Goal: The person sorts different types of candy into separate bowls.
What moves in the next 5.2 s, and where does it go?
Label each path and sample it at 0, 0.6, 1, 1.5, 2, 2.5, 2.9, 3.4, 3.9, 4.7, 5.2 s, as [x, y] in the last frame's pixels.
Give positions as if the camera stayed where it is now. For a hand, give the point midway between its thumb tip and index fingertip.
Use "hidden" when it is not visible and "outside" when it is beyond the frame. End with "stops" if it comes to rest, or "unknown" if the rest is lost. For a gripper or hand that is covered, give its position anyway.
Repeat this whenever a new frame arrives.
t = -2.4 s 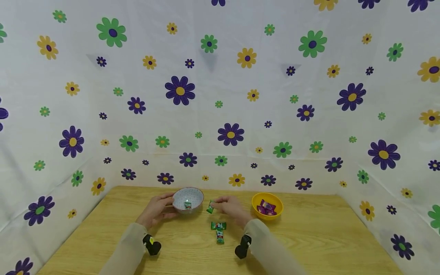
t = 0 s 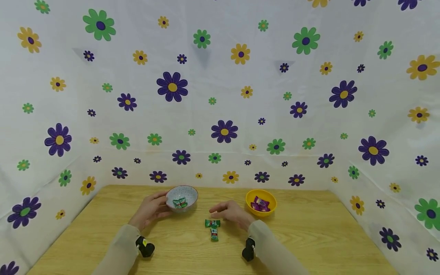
green wrapped candy: [214, 234] [214, 234] [214, 234] [214, 234] [215, 235] [215, 235] [214, 233] [212, 223] [209, 217] [197, 207] [187, 203]
right hand: [205, 208] [207, 216] [205, 220] [205, 223] [206, 226] [207, 226] [207, 223] [207, 214] [204, 209] [194, 199] [186, 193]

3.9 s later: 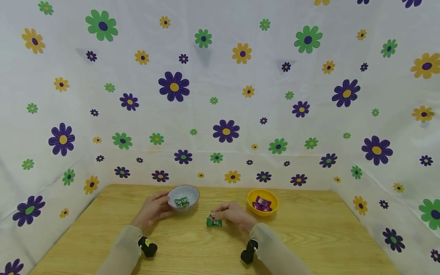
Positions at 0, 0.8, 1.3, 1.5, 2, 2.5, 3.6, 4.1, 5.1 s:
green wrapped candy: [211, 217] [199, 206] [188, 202] [186, 203] stops
right hand: [206, 209] [195, 199] [188, 193] [185, 193] [184, 194] [189, 194] [203, 211] [203, 213] [206, 217]

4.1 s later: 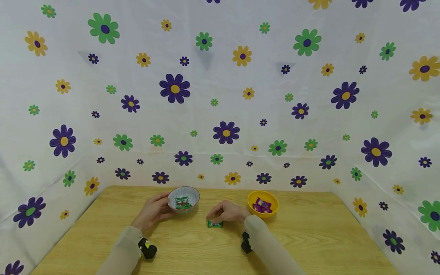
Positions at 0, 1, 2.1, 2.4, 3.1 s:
green wrapped candy: [215, 224] [213, 224] [209, 210] [202, 204] [190, 201]
right hand: [203, 215] [206, 219] [202, 205] [197, 197] [187, 190]

